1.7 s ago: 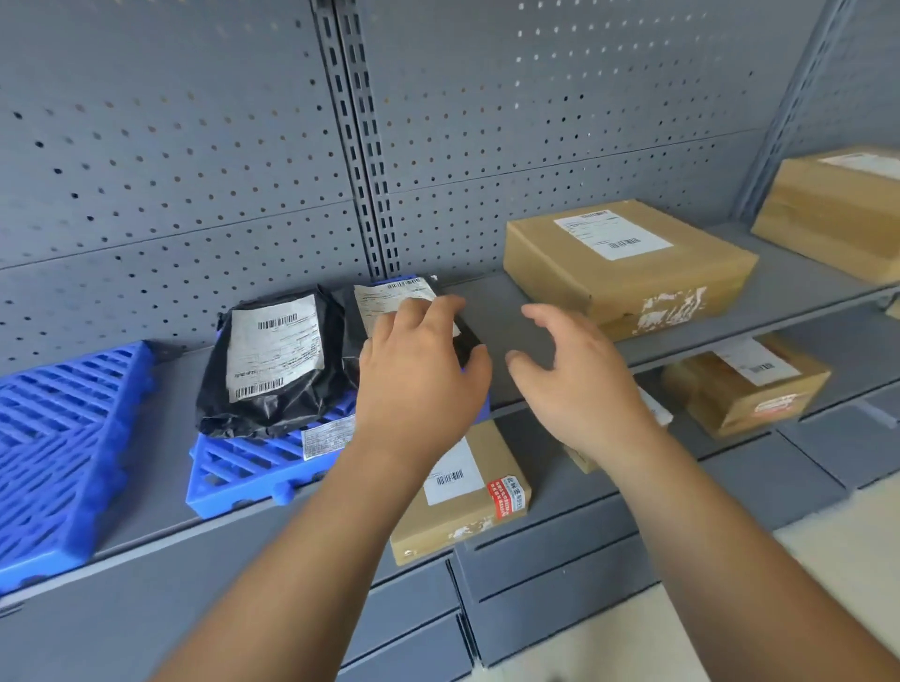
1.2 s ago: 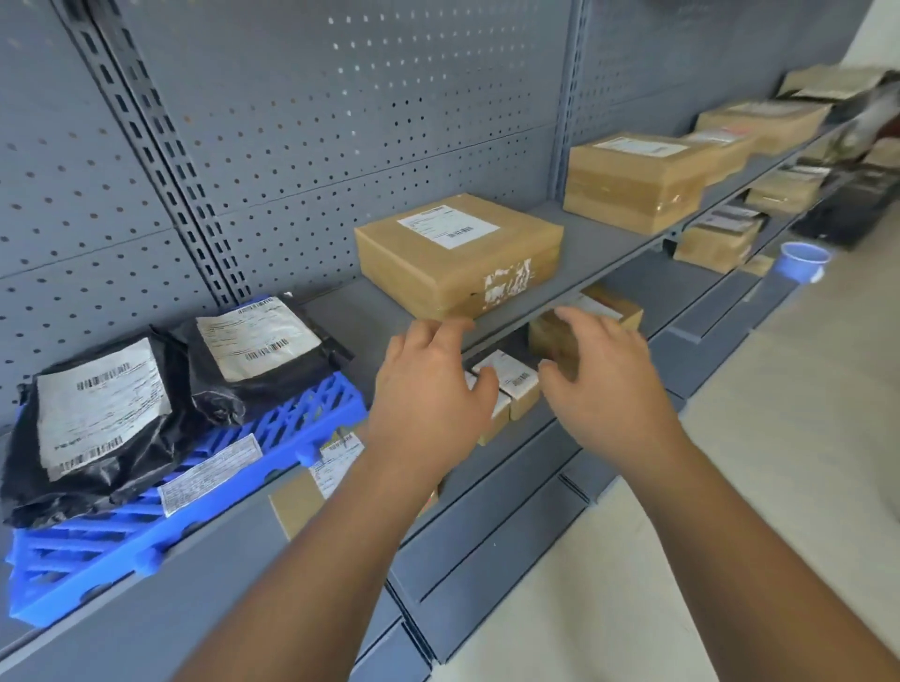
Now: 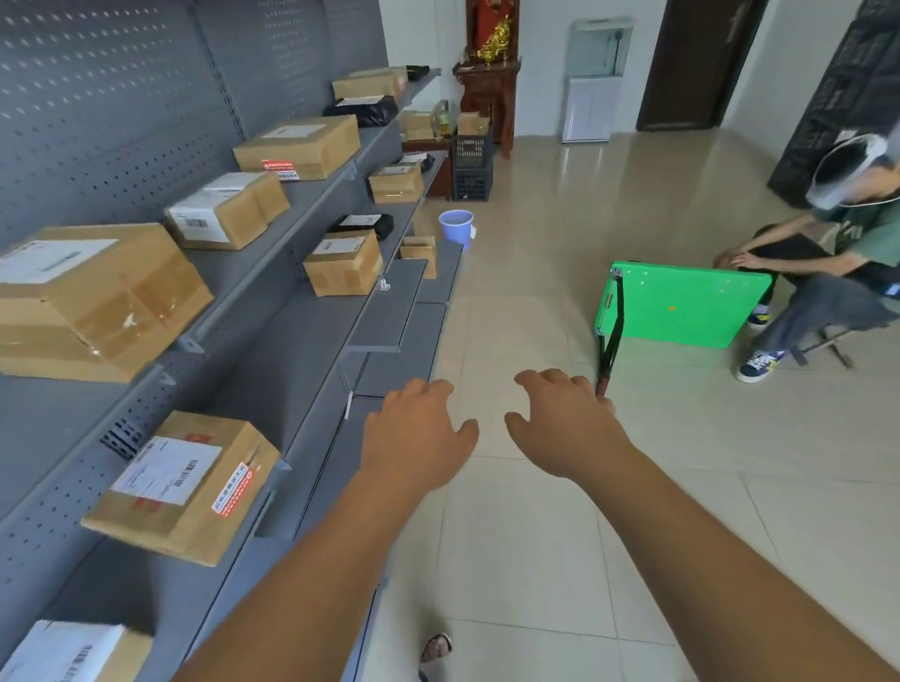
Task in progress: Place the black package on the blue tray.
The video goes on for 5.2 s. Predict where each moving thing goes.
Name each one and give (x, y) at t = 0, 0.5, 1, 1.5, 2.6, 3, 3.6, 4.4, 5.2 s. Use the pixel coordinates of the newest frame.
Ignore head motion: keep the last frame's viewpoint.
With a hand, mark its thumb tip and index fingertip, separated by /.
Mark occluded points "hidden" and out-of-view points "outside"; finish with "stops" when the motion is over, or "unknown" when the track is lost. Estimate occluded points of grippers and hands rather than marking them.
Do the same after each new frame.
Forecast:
left hand: (474, 416)/(450, 387) (452, 280)/(441, 268) (500, 216)/(490, 209) (510, 176)/(499, 174) (506, 120)/(498, 120) (486, 117)/(478, 120) (432, 89)/(423, 85) (380, 87)/(365, 83) (367, 98)/(364, 106)
right hand: (511, 411)/(520, 379) (485, 288)/(498, 273) (522, 222)/(532, 213) (528, 176)/(534, 172) (519, 117)/(522, 116) (497, 112)/(498, 112) (436, 91)/(433, 89) (381, 86)/(372, 92) (375, 95)/(373, 100)

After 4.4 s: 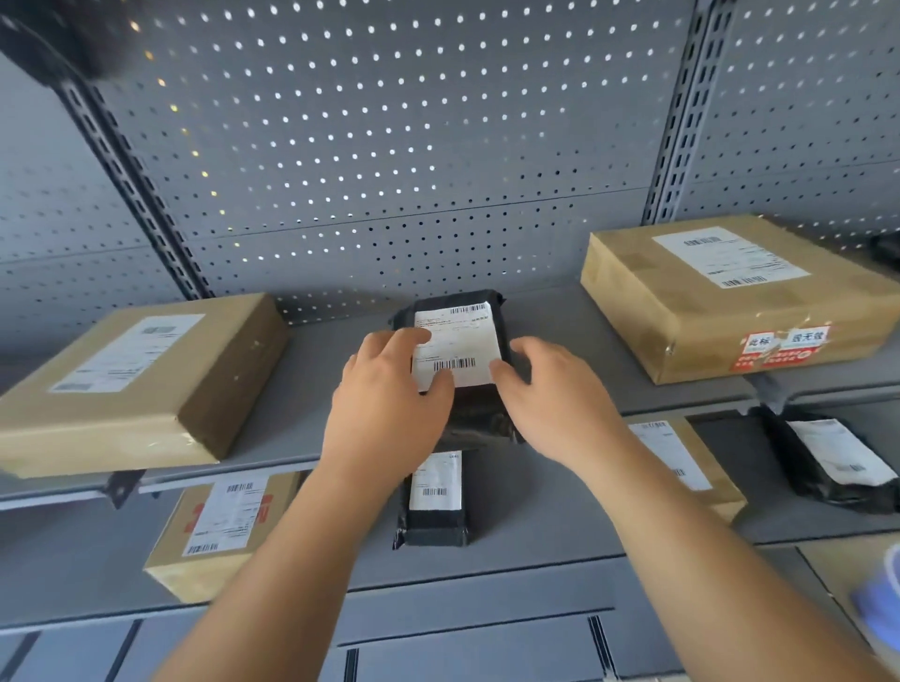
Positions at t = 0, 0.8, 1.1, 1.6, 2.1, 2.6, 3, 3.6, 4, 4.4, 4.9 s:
large black plastic package with white label: (458, 361) (456, 366) (447, 355) (364, 382) outside outside outside outside hidden hidden hidden
left hand: (440, 369)/(426, 328) (417, 362)/(427, 365) (408, 363)/(420, 362) (324, 404)/(321, 392) outside outside unknown
right hand: (497, 358)/(508, 343) (490, 359)/(472, 366) (488, 355)/(465, 344) (412, 388)/(388, 369) (32, 517)/outside outside outside outside unknown

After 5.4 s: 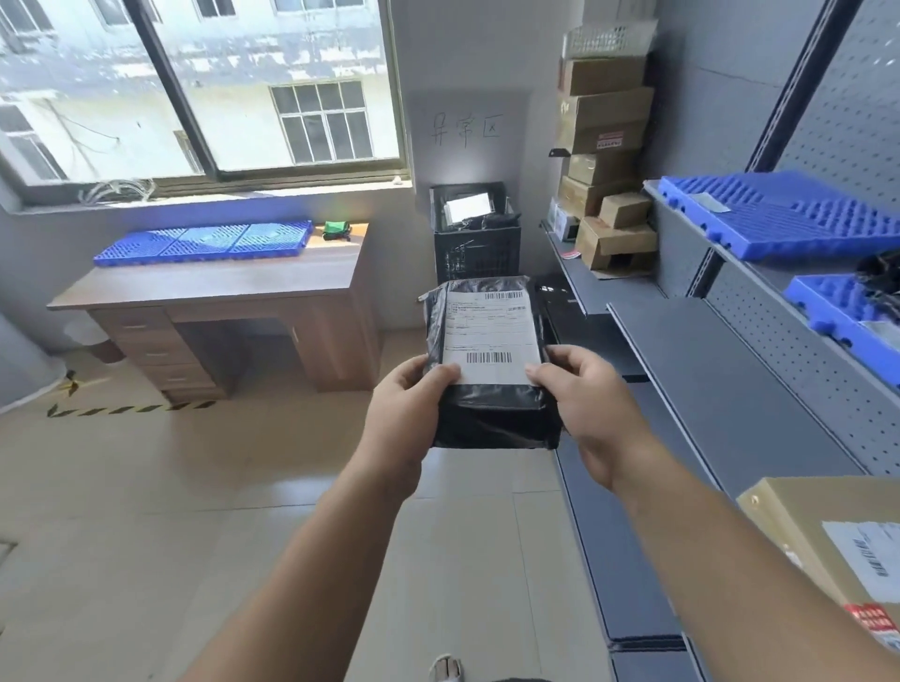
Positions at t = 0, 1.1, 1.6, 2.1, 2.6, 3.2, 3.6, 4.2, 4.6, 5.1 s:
large black plastic package with white label: (491, 360) (857, 181) outside outside outside outside outside hidden hidden hidden
left hand: (455, 369)/(462, 365) (805, 184)/(828, 178) outside outside outside outside outside unknown
right hand: (529, 370)/(524, 356) (893, 196)/(892, 186) outside outside outside outside outside unknown

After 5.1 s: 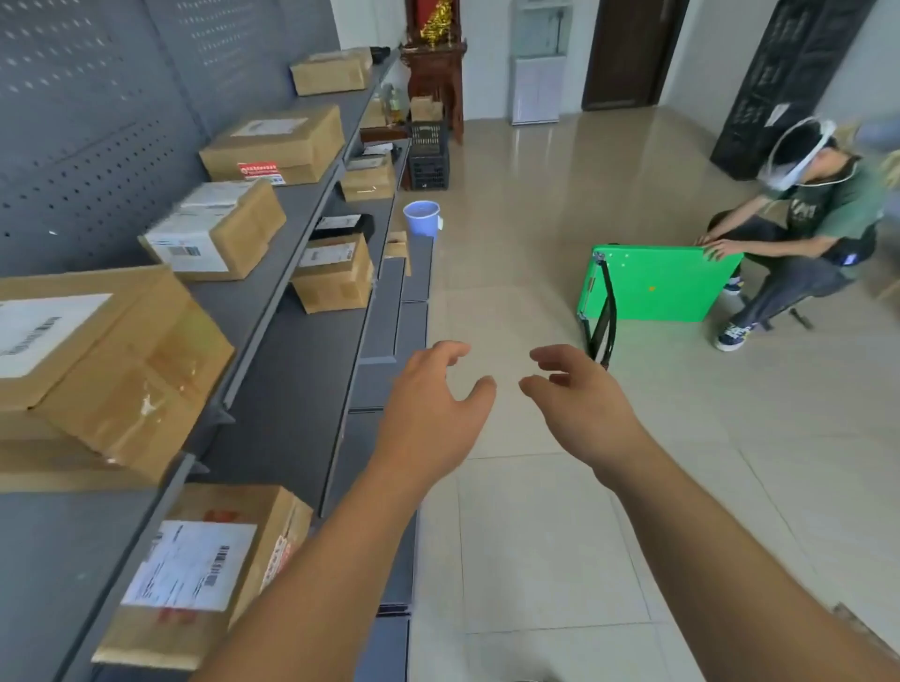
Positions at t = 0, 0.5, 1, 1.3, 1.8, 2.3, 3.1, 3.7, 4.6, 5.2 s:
small black plastic package with white label: (342, 226) (342, 226) (342, 226) (342, 226) (342, 226) (342, 226) (342, 226) (342, 226) (346, 223) (365, 203)
left hand: (488, 372)/(471, 343) (551, 258)/(536, 243) (497, 195)/(484, 187) (482, 168)/(474, 163) (493, 145)/(486, 142) (458, 141)/(448, 141) (392, 169)/(380, 174) (375, 191)/(361, 201) (360, 216)/(354, 226) (376, 195)/(373, 198)
right hand: (527, 374)/(530, 348) (579, 252)/(574, 241) (525, 193)/(522, 187) (511, 167)/(509, 162) (516, 147)/(514, 145) (477, 137)/(473, 136) (399, 162)/(391, 163) (380, 187)/(374, 192) (362, 206)/(361, 215) (379, 190)/(378, 189)

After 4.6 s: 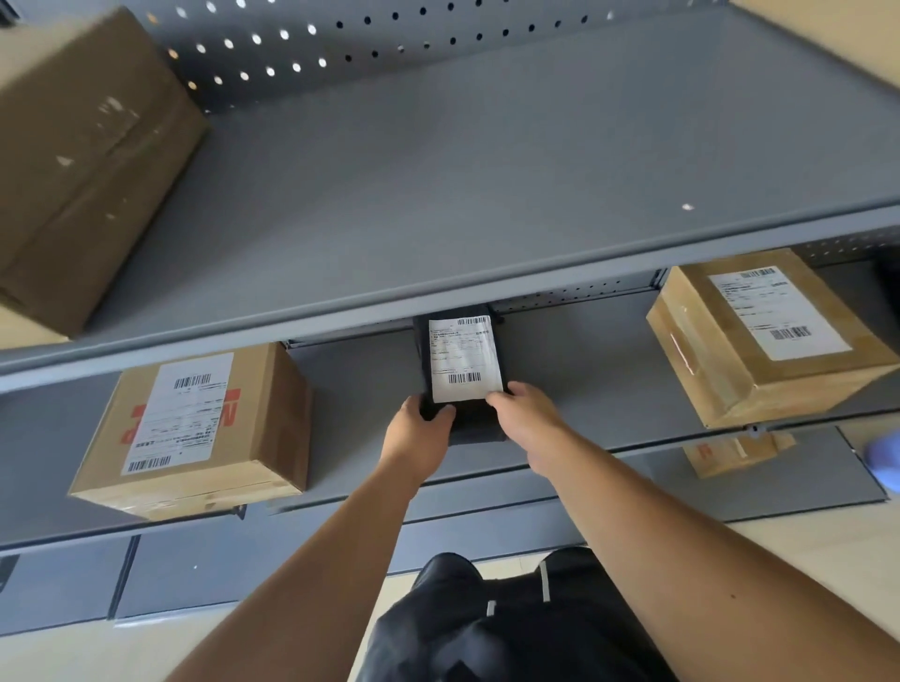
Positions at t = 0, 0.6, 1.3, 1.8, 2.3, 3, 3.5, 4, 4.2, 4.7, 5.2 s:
small black plastic package with white label: (463, 370) (454, 410) (320, 525) outside hidden hidden hidden hidden hidden hidden hidden
left hand: (446, 404)/(435, 397) (428, 446)/(419, 439) (300, 659)/(280, 648) outside unknown
right hand: (490, 395)/(486, 397) (491, 441)/(486, 437) (376, 565)/(369, 545) outside unknown

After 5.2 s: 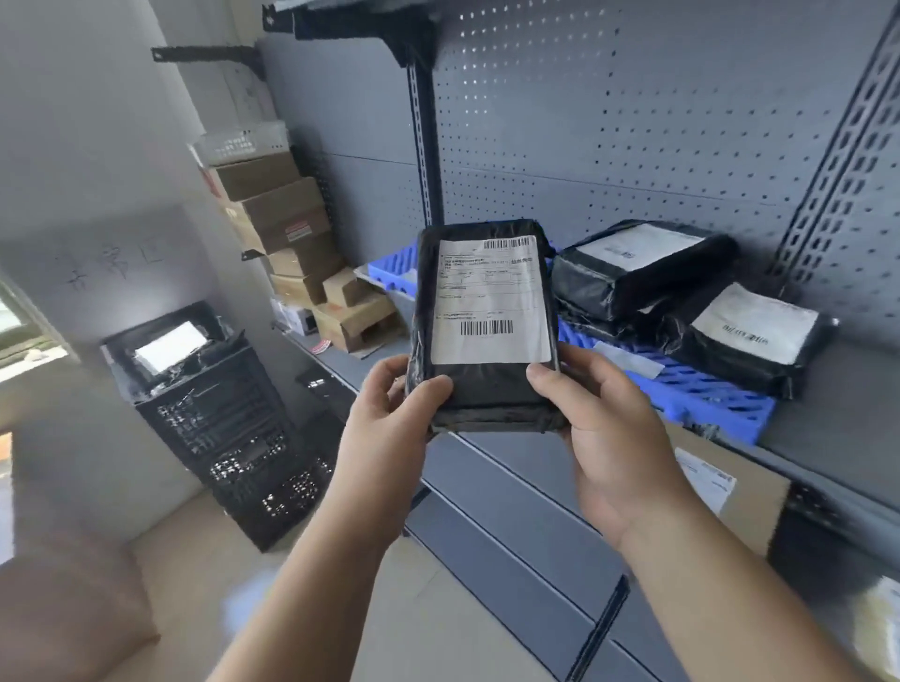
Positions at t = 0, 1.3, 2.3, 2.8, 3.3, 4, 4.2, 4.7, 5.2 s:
small black plastic package with white label: (487, 322) (774, 282) (760, 303) (760, 303) (760, 303) hidden hidden hidden hidden
left hand: (447, 380)/(446, 362) (727, 266)/(726, 275) (744, 313)/(735, 263) (694, 369)/(706, 312) (777, 588)/(820, 536) unknown
right hand: (530, 371)/(532, 348) (810, 295)/(807, 274) (824, 320)/(864, 291) (777, 408)/(851, 369) outside unknown

